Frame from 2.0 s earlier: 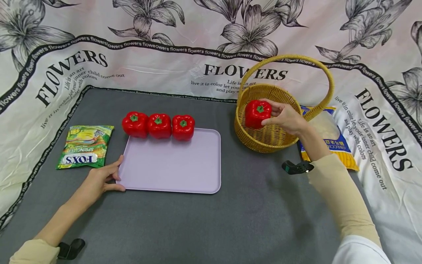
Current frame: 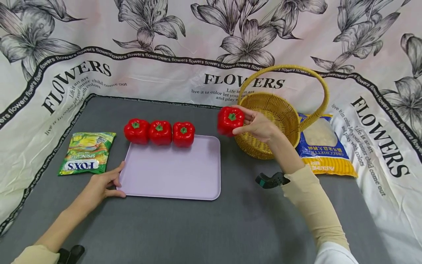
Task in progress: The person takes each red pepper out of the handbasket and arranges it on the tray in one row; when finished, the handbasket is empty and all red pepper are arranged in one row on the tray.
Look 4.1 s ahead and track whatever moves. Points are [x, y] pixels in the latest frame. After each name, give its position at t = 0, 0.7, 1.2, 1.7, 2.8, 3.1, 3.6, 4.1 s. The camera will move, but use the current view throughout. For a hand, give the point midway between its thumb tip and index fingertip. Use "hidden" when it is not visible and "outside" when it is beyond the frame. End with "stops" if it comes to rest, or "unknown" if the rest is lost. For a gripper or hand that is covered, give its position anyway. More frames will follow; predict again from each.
red bell pepper: [231, 121] [215, 133] [210, 137] [209, 138] [209, 136] stops
right hand: [235, 119] [220, 129] [215, 134] stops

